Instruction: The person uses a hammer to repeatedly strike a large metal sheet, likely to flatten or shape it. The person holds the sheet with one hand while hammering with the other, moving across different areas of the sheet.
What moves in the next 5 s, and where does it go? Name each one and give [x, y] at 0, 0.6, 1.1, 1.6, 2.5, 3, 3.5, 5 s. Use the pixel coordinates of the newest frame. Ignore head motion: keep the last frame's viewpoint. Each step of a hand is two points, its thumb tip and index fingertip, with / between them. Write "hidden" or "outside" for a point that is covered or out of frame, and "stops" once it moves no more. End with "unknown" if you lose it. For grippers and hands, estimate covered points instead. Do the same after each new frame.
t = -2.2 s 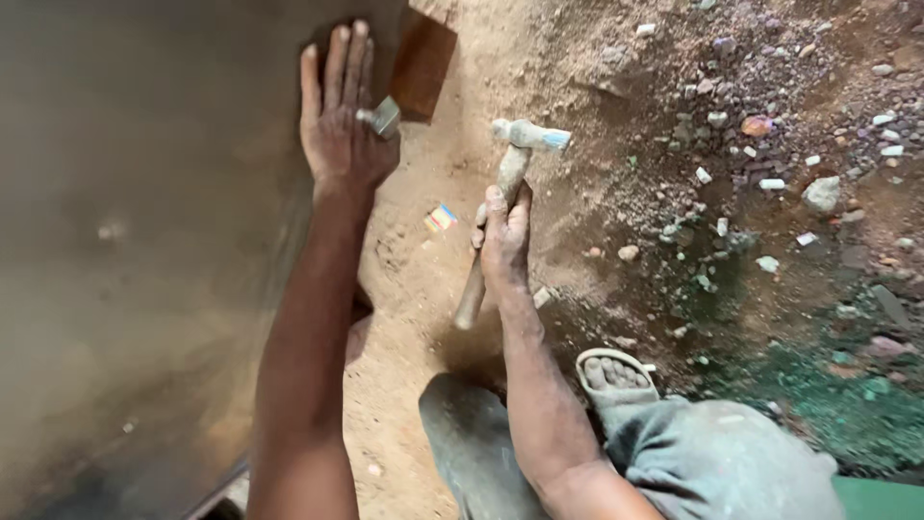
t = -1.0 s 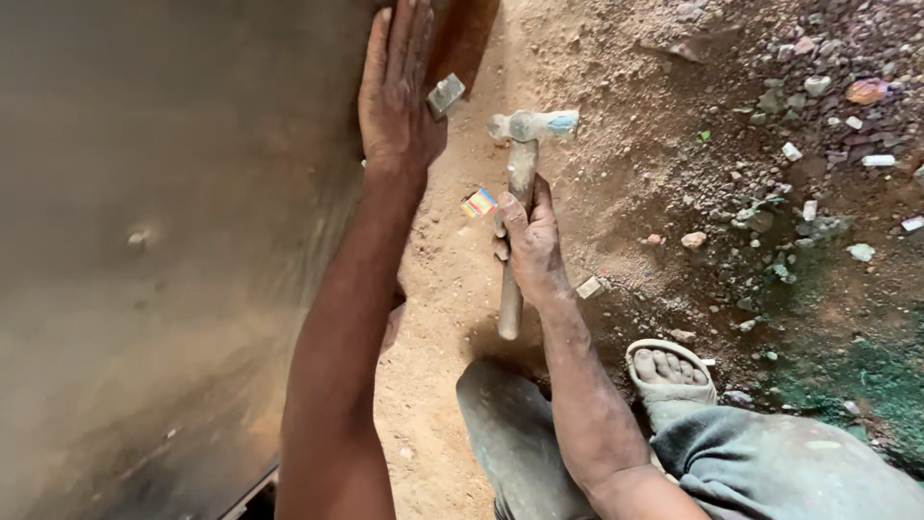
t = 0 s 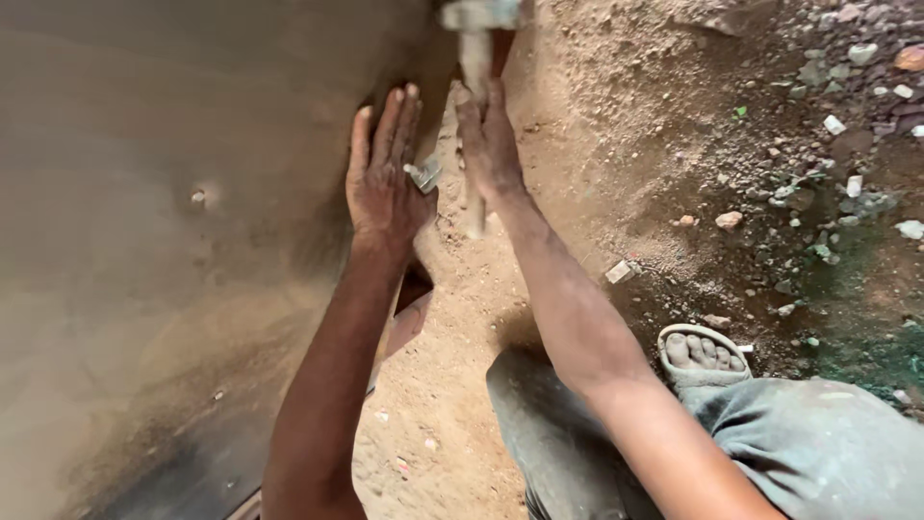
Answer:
ball-peen hammer with wooden handle: [475, 87] [540, 202] [482, 427] hidden hidden hidden hidden hidden
left hand: [431, 169]/[419, 97] [444, 200]/[432, 144] [292, 345]/[254, 279] unknown
right hand: [494, 80]/[486, 73] [511, 213]/[517, 208] [428, 464]/[456, 418] unknown

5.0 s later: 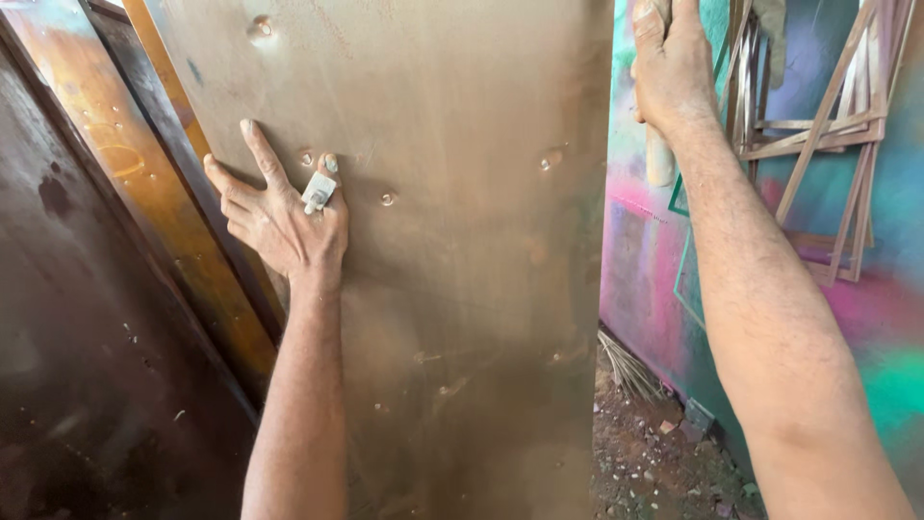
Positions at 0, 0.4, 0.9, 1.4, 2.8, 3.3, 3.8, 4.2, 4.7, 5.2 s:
ball-peen hammer with wooden handle: [657, 65] [657, 36] outside outside [362, 49] outside outside outside outside outside
left hand: [325, 159]/[241, 124] [317, 158]/[231, 135] [308, 145]/[223, 117] [325, 148]/[236, 111] [336, 173]/[256, 116] [337, 180]/[263, 121] [338, 178]/[262, 125] [333, 183]/[278, 108] [323, 135]/[268, 47] [328, 144]/[265, 56]
right hand: [639, 16]/[656, 0] outside outside [499, 3]/outside [376, 102]/[392, 43] outside [382, 10]/outside outside outside outside

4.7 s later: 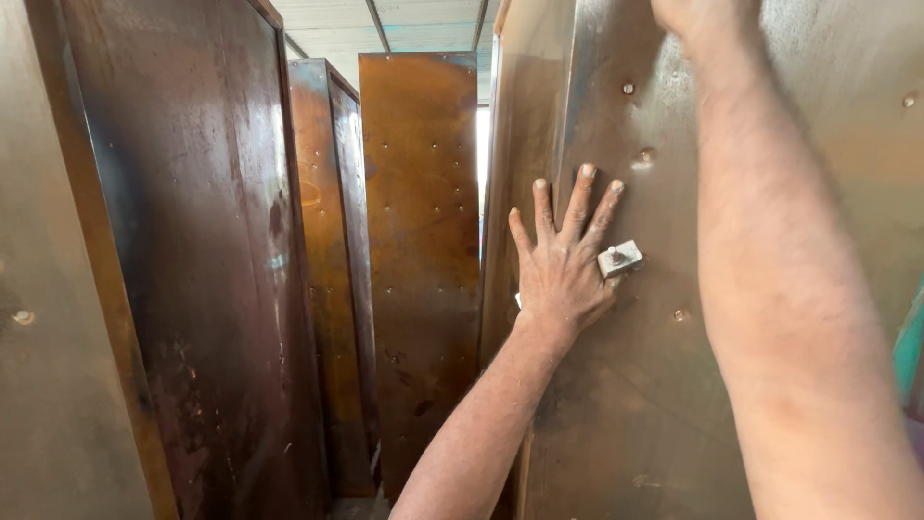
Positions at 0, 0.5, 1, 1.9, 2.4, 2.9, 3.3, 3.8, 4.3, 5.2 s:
ball-peen hammer with wooden handle: [735, 95] [708, 115] [778, 413] [756, 386] [752, 412] [852, 433] outside outside outside outside
left hand: [629, 261]/[617, 185] [629, 270]/[611, 191] [643, 391]/[609, 318] [642, 430]/[623, 353] [649, 437]/[621, 354] [651, 452]/[610, 367] [653, 455]/[595, 369] [650, 466]/[594, 369] [648, 463]/[591, 369] outside
right hand: [680, 11]/[691, 5] [733, 48]/[757, 19] [749, 438]/[750, 423] [714, 392]/[742, 381] [711, 413]/[743, 390] [827, 454]/[847, 445] outside [921, 408]/outside outside outside

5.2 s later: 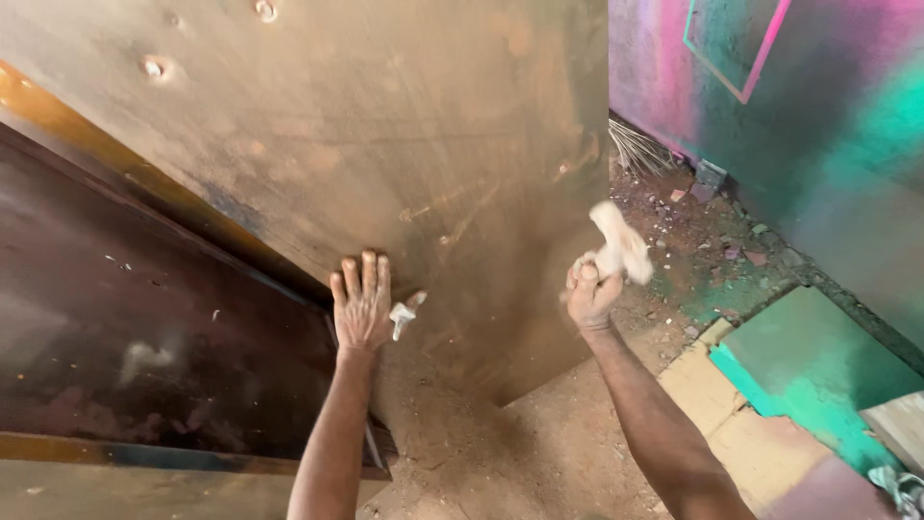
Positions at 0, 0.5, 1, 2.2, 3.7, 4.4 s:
ball-peen hammer with wooden handle: [609, 257] [574, 219] [493, 313] [452, 304] [628, 229] [615, 294]
left hand: [419, 295]/[378, 255] [424, 300]/[385, 267] [430, 318]/[408, 283] [423, 351]/[410, 301] [419, 320]/[384, 290] [421, 321]/[384, 291]
right hand: [587, 256]/[586, 252] [558, 240]/[566, 229] [480, 313]/[480, 305] [455, 312]/[463, 297] [607, 232]/[609, 222] [592, 299]/[592, 297]

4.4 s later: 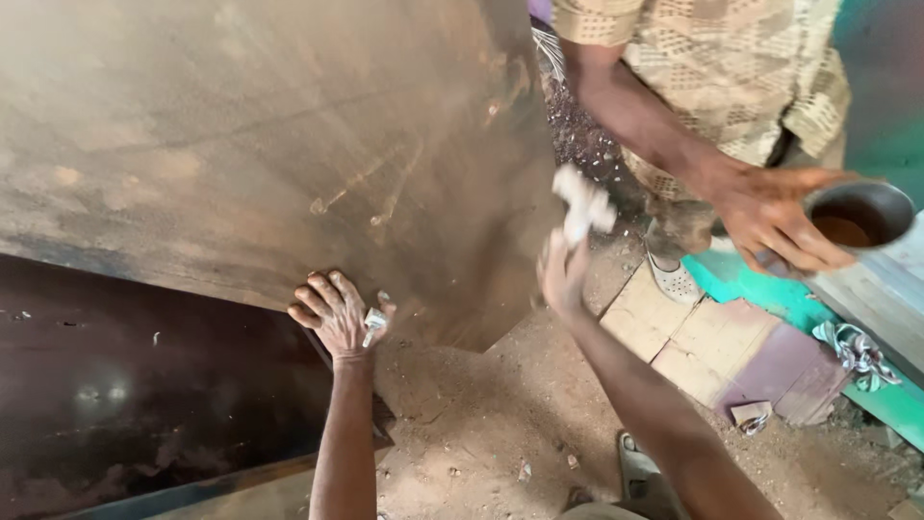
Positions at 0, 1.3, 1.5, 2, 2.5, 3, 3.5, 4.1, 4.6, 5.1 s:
ball-peen hammer with wooden handle: [576, 224] [558, 210] [573, 219] [559, 194] [488, 277] [464, 266] [448, 278] [587, 204] [584, 200] [564, 301]
left hand: [380, 294]/[331, 272] [433, 305]/[394, 302] [434, 300]/[395, 298] [441, 295]/[393, 279] [456, 295]/[418, 274] [464, 307]/[434, 282] [458, 312]/[438, 285] [436, 307]/[404, 288] [438, 313]/[405, 295] [447, 325]/[423, 306]
right hand: [554, 234]/[554, 232] [552, 231]/[561, 212] [556, 227]/[566, 207] [545, 211]/[559, 186] [485, 292]/[492, 270] [462, 282]/[472, 263] [450, 294]/[462, 275] [574, 215]/[582, 198] [576, 206]/[582, 190] [551, 294]/[553, 286]

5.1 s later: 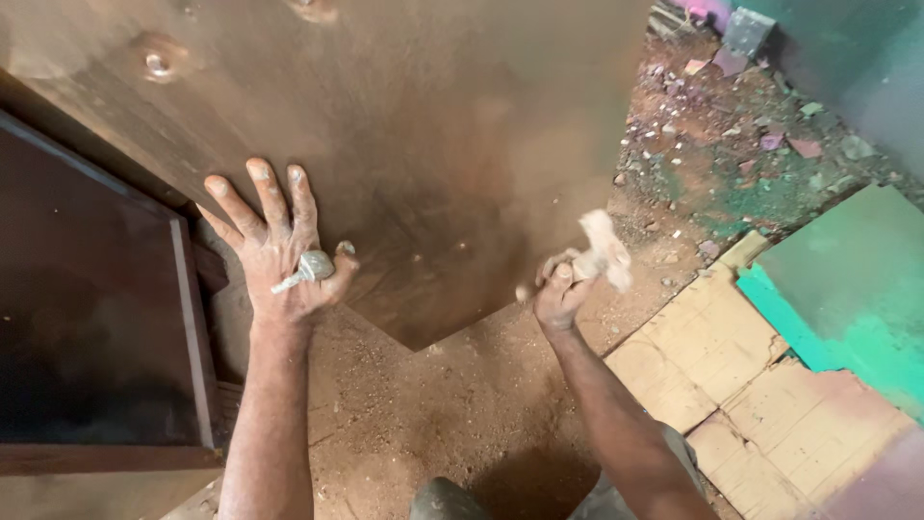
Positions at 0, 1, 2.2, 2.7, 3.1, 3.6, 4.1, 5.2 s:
ball-peen hammer with wooden handle: [580, 266] [489, 317] [486, 315] [499, 284] [485, 281] [522, 366] [564, 326] [597, 308]
left hand: [346, 236]/[296, 168] [345, 252]/[332, 162] [357, 253]/[330, 163] [356, 270]/[323, 170] [349, 265]/[321, 176] [361, 278]/[325, 183] [356, 276]/[317, 187] [334, 279]/[288, 194]
right hand: [561, 246]/[567, 233] [458, 307]/[461, 292] [460, 306]/[465, 291] [482, 287]/[483, 275] [484, 298]/[487, 277] [504, 365]/[511, 359] [551, 321]/[555, 308] [589, 294]/[581, 299]

